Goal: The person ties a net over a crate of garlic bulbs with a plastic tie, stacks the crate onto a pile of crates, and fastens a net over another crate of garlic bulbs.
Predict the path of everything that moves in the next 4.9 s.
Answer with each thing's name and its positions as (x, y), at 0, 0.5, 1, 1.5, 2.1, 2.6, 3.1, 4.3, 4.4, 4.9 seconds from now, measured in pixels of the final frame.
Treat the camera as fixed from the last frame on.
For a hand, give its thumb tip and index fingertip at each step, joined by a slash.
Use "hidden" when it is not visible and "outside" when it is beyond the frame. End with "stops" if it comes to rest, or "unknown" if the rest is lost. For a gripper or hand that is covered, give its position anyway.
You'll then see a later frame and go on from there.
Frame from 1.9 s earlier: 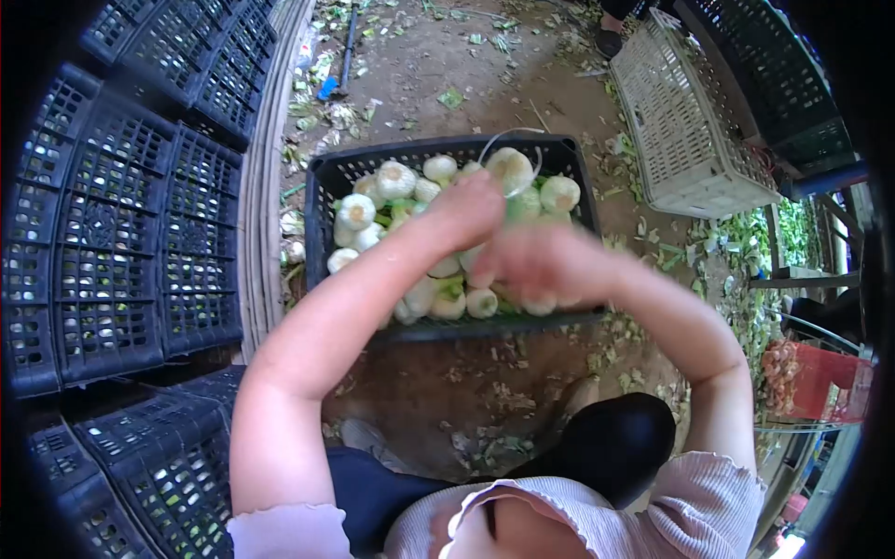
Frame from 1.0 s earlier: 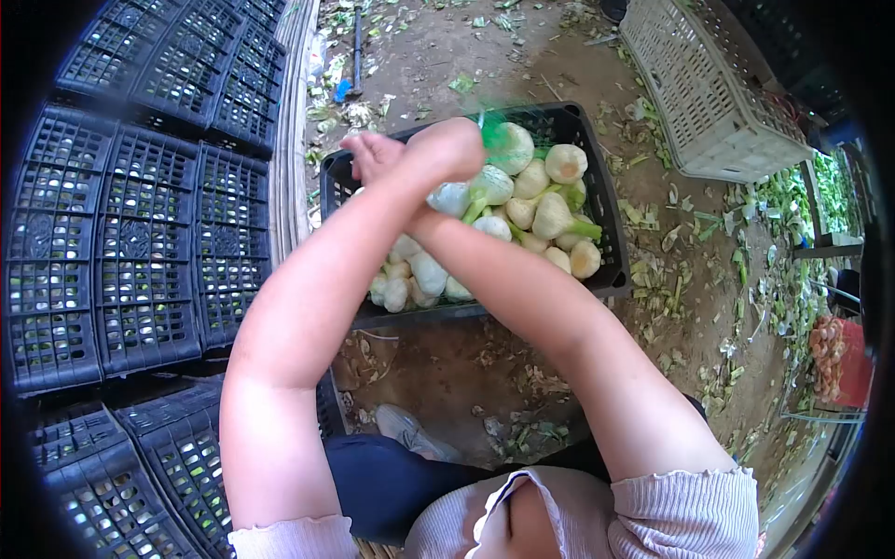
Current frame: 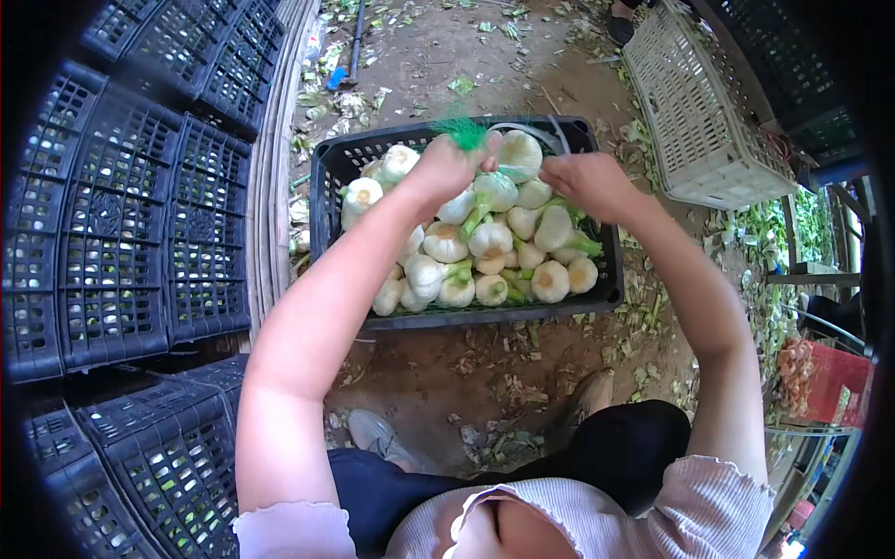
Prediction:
black crate of garlic bulbs: (467, 226) (467, 226) (467, 226) (467, 226) (467, 226) (467, 226) (467, 226) (467, 226) (467, 226) (488, 291)
green mesh net: (464, 136) (510, 150) (499, 217) (487, 237) (478, 224) (482, 210) (475, 205) outside stops
white plastic tie: (529, 130) (402, 144) (465, 120) (491, 149) (494, 143) (475, 165) (479, 176) (446, 185) stops
left hand: (497, 138)/(483, 166) (500, 171)/(481, 171) (480, 202)/(486, 197) (490, 219)/(486, 210) (493, 180)/(485, 152) (470, 160)/(479, 163) (477, 173)/(475, 166) (334, 185)/(328, 179) (320, 201)/(316, 204) (330, 313)/(327, 306)
right hand: (551, 180)/(552, 177) (356, 181)/(348, 167) (491, 143)/(485, 153) (478, 82)/(487, 108) (483, 86)/(482, 112) (487, 161)/(488, 149) (510, 166)/(499, 158) (554, 158)/(555, 136) (593, 197)/(599, 183) (643, 262)/(641, 254)

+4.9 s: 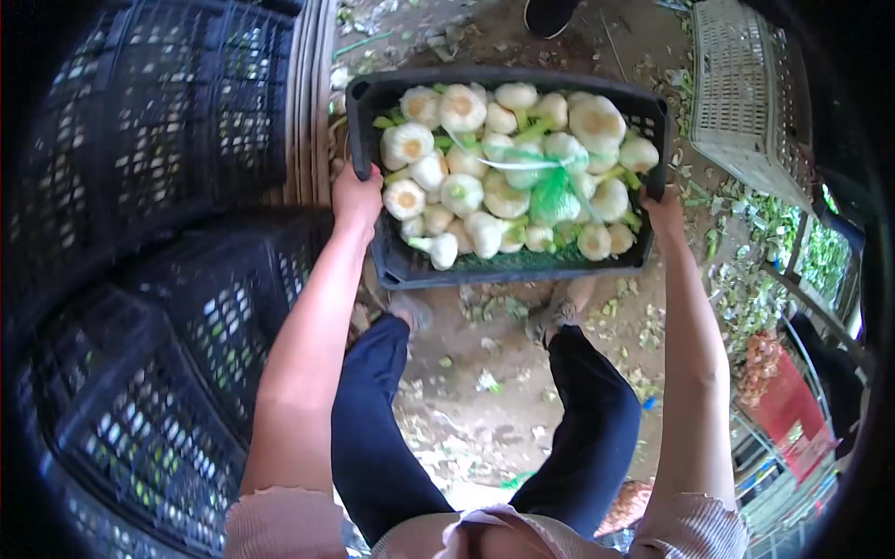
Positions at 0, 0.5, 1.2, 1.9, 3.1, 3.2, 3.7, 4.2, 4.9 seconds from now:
black crate of garlic bulbs: (506, 176) (525, 543) outside (299, 454) (293, 489) (293, 489) hidden hidden hidden
left hand: (375, 176)/(373, 170) (386, 547)/(382, 541) outside (316, 473)/(316, 470) (321, 558)/outside (322, 532)/(326, 532) outside (185, 546)/(184, 542) unknown
right hand: (642, 193)/(644, 186) (729, 473)/(739, 456) outside (288, 410)/(286, 400) outside outside outside (668, 509)/(670, 494) (765, 475)/(766, 458)

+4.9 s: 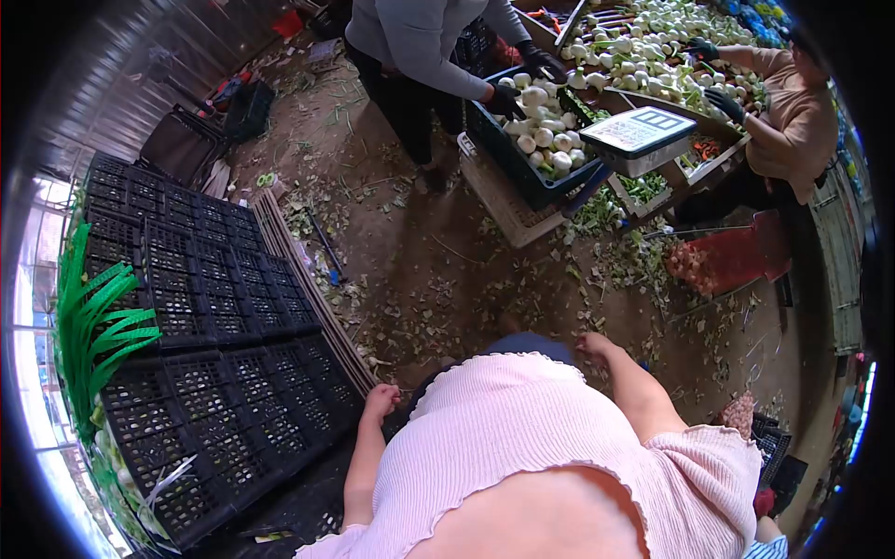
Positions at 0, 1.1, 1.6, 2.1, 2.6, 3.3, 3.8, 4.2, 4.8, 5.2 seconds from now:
left hand: (395, 387)/(396, 390) (447, 285)/(445, 284) (520, 112)/(516, 106) (523, 132)/(522, 121) (541, 108)/(539, 110) (475, 175)/(473, 178) (475, 273)/(475, 277) (443, 331)/(443, 333) (339, 427)/(342, 426) (407, 433)/(407, 434)
right hand: (575, 350)/(574, 345) (600, 328)/(599, 326) (553, 359)/(551, 361) (546, 344)/(545, 344) (561, 325)/(560, 324) (615, 294)/(614, 292) (640, 299)/(638, 296) (599, 297)/(598, 297) (490, 354)/(486, 348) (514, 375)/(519, 369)

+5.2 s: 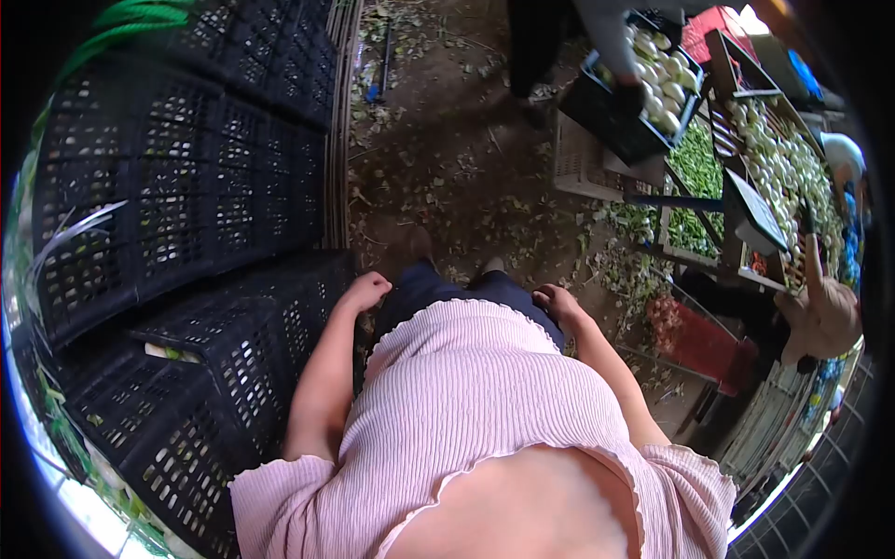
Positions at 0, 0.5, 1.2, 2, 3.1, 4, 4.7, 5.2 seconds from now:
dark blue-black crate of garlic bulbs: (640, 87) (640, 87) (640, 87) (640, 87) (447, 210) stops
green mesh net: hidden hidden hidden hidden (392, 230) (491, 242) (444, 204) (452, 247)
left hand: (390, 286)/(385, 287) (447, 373)/(452, 370) (417, 386)/(415, 388) (403, 421)/(405, 424) (388, 180)/(392, 184) (404, 229)/(394, 230) (396, 199)/(395, 209) (440, 232)/(434, 202)
right hand: (534, 296)/(537, 292) (557, 347)/(558, 345) (517, 379)/(516, 374) (517, 416)/(511, 419) (500, 169)/(497, 173) (502, 243)/(511, 227) (501, 217)/(504, 220) (475, 225)/(472, 195)

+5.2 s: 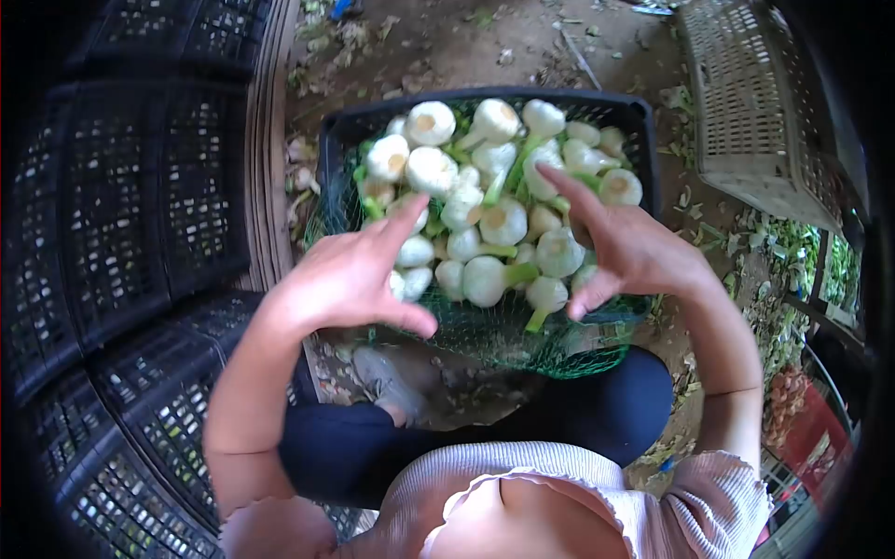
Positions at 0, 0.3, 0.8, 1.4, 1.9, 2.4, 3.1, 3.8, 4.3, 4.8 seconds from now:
green mesh net: (489, 328) (454, 317) (444, 335) (446, 331) (453, 346) (446, 360) (441, 368) (513, 368) (475, 325) (478, 154)
left hand: (424, 331)/(413, 201) (280, 243)/(288, 224) (257, 259)/(266, 241) (332, 288)/(329, 277) (336, 294)/(335, 293) (342, 333)/(347, 329) (365, 326)/(360, 342) (363, 299)/(308, 163) (408, 247)/(425, 208) (392, 144)/(414, 148)
right hand: (575, 308)/(564, 174) (605, 311)/(584, 270) (476, 324)/(465, 275) (463, 311)/(460, 285) (465, 293)/(460, 274) (460, 286)/(454, 268) (481, 308)/(469, 291) (639, 349)/(699, 224) (576, 294)/(569, 220) (489, 240)/(520, 143)

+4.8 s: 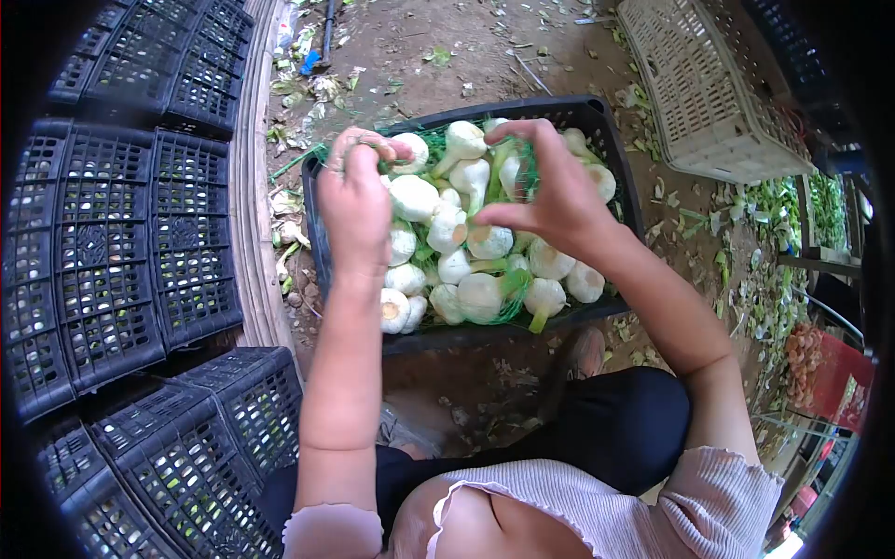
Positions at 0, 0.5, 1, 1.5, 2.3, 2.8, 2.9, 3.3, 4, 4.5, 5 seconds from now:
green mesh net: (454, 175) (441, 191) (458, 204) (469, 212) (435, 165) (416, 179) (435, 163) (545, 203) (477, 242) (438, 153) (423, 160)
white plastic tie: hidden hidden hidden hidden (597, 48) (517, 210) (502, 236) (339, 213) (516, 222) (524, 198) (532, 173)
left hand: (373, 150)/(394, 151) (420, 273)/(367, 150) (466, 167)/(504, 144) (511, 201)/(500, 230) (474, 156)/(479, 207) (459, 164)/(463, 220) (479, 166)/(467, 216) (506, 225)/(484, 225) (499, 228)/(496, 237) (477, 157)/(466, 203) (475, 160)/(463, 218)
right hand: (475, 227)/(489, 132) (462, 204)/(434, 167) (384, 244)/(380, 228) (639, 90)/(636, 82) (616, 73)/(609, 71) (567, 240)/(567, 234) (550, 286)/(550, 279) (269, 235)/(272, 242) (539, 191)/(520, 170) (488, 248)/(483, 239) (583, 191)/(586, 191)

